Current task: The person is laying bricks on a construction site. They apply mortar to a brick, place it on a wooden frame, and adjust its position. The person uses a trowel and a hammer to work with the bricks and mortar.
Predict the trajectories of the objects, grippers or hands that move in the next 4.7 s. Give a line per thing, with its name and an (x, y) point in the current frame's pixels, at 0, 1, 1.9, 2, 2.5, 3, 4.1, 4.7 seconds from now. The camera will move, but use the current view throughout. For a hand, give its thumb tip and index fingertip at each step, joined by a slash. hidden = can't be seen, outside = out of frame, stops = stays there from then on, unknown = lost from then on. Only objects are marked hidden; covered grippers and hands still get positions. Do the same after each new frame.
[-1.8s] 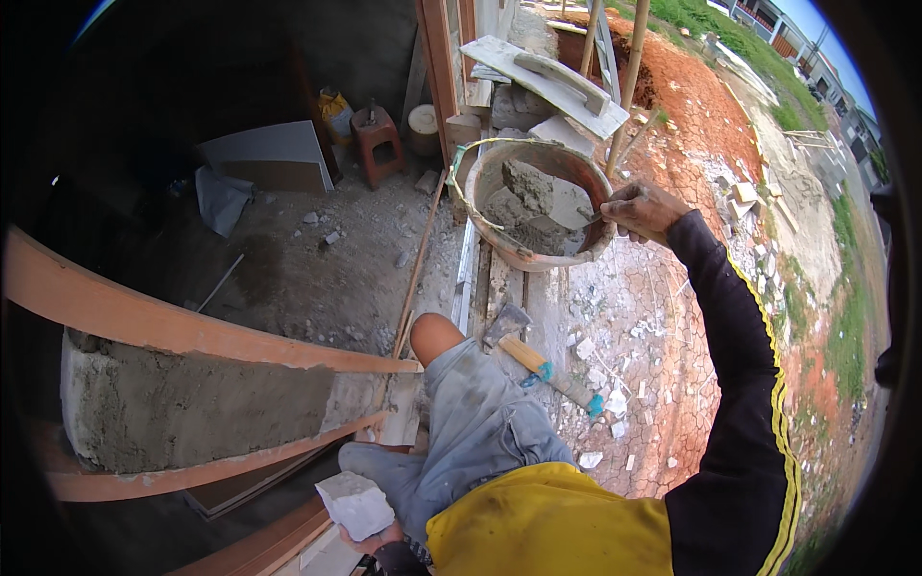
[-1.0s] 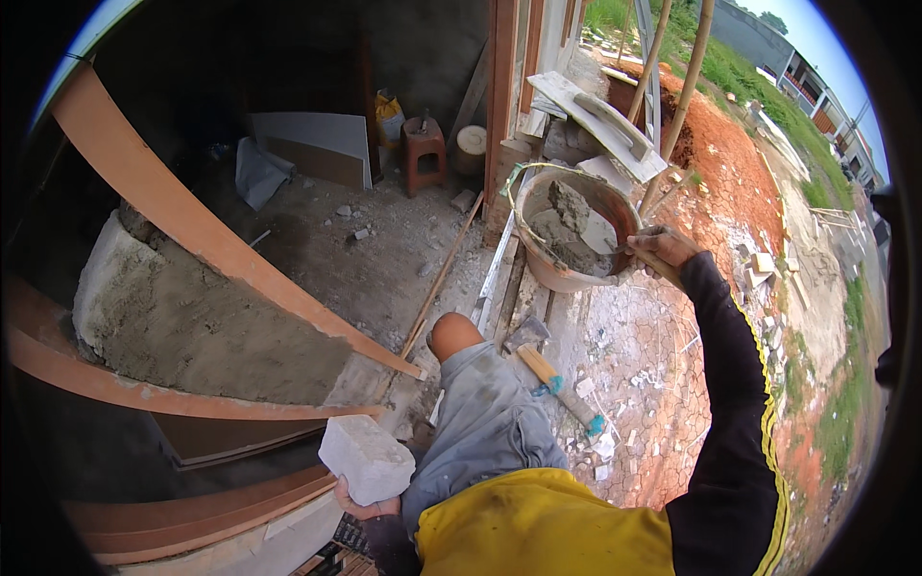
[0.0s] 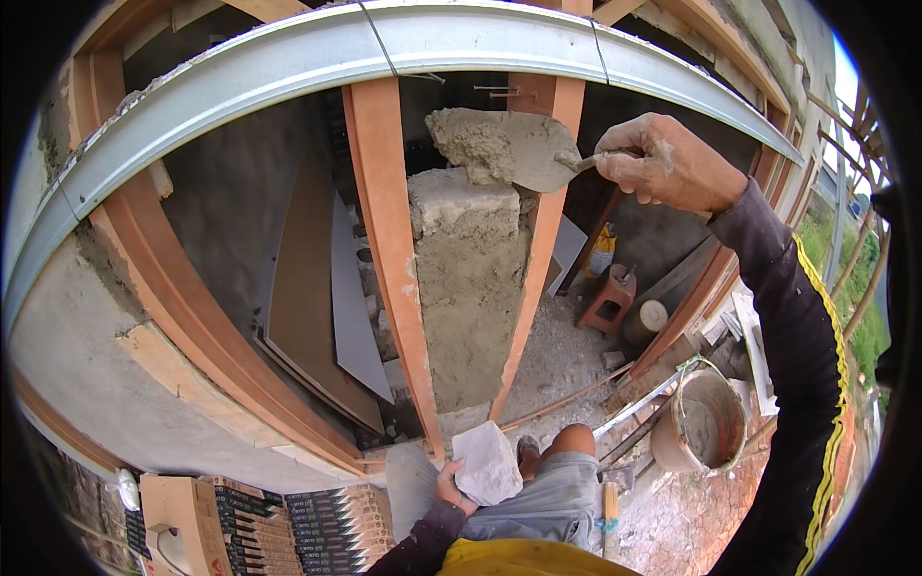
metal trowel with wooden handle: (555, 156) (550, 251) (510, 211) (503, 213) (546, 199) (557, 267) (476, 167) (535, 176)
white lightweight brick: (486, 462) (486, 475) stops
right hand: (609, 170)/(607, 173) (581, 337)/(589, 294) (543, 304)/(546, 263) (544, 301)/(542, 256) (589, 270)/(581, 231) (547, 337)/(564, 310) (519, 202)/(525, 192) (571, 250)/(572, 224)

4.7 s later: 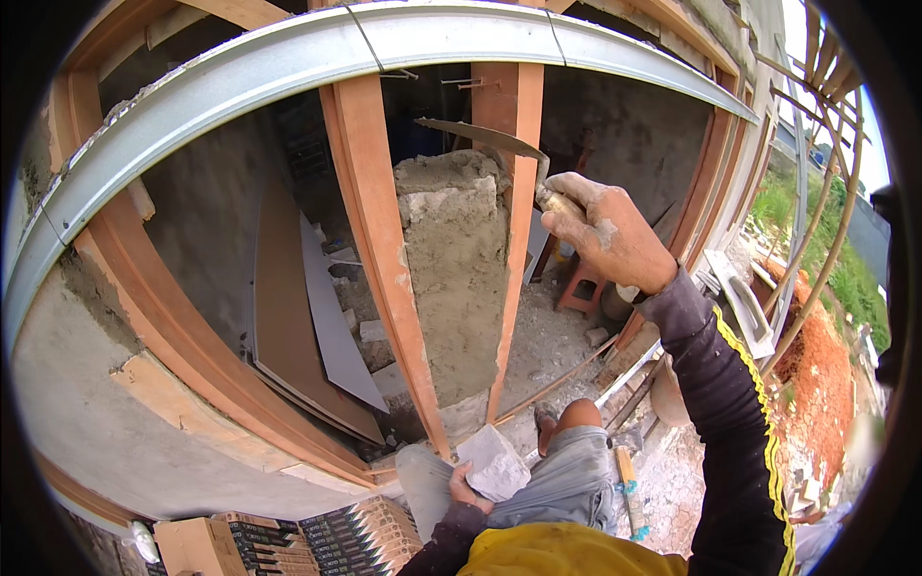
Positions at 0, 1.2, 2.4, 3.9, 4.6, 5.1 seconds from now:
metal trowel with wooden handle: (516, 150) (712, 402) stops
white lightweight brick: (493, 462) (523, 388) (561, 301) (472, 152) (443, 143) (442, 143)
left hand: (470, 466)/(485, 447) (494, 398)/(502, 373) (516, 321)/(473, 268) (431, 208)/(398, 182) (400, 190)/(380, 170) (288, 166)/(269, 165)
right hand: (551, 219)/(547, 197) (715, 418)/(713, 423) (599, 366)/(594, 288) (514, 184)/(526, 138) (483, 164)/(502, 125) (480, 164)/(513, 126)

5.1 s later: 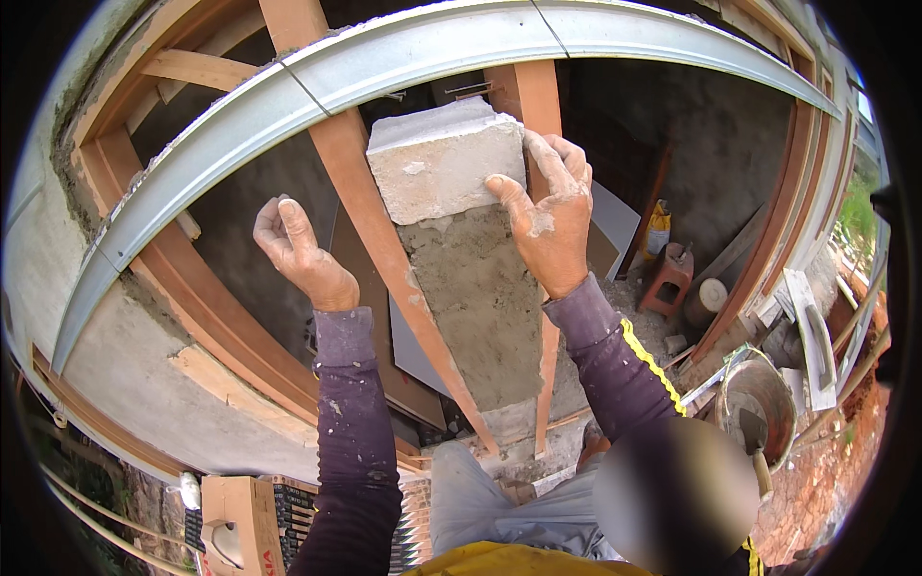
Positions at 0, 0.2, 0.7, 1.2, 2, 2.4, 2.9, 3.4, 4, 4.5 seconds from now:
white lightweight brick: (447, 161) (451, 159) (444, 163) (446, 160) (448, 155) (439, 160) (426, 171) (442, 163) stops
left hand: (293, 200)/(289, 192) (294, 167)/(345, 153) (311, 165)/(343, 152) (316, 163)/(351, 147) (324, 159)/(361, 147) (320, 171)/(346, 159) (323, 173)/(350, 159) (329, 173)/(358, 158) stops
right hand: (490, 182)/(529, 134) (488, 180)/(560, 132) (489, 174)/(579, 107) (489, 207)/(450, 129) (481, 182)/(435, 116) (467, 144)/(448, 119) (410, 148)/(416, 117) (417, 140)/(425, 119) (415, 139)/(425, 115) (415, 148)/(433, 124)

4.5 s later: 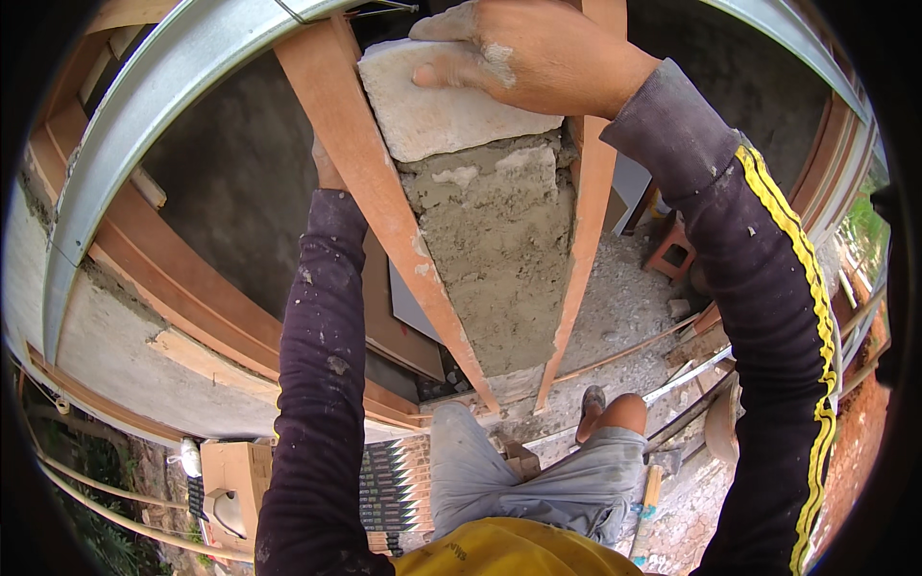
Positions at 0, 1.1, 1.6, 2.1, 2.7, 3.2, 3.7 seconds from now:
white lightweight brick: (457, 101) (433, 108) (416, 100) (457, 90) stops
left hand: (321, 113)/(357, 95) (311, 124)/(342, 109) (285, 123)/(305, 107) (428, 103)/(444, 43) (418, 134)/(343, 83) (374, 151)/(318, 92) (407, 142)/(330, 89)
right hand: (432, 76)/(455, 48) (430, 78)/(433, 36) (590, 159)/(634, 92) (590, 209)/(627, 149) (621, 242)/(650, 176) (554, 138)/(532, 52) (569, 105)/(513, 34)

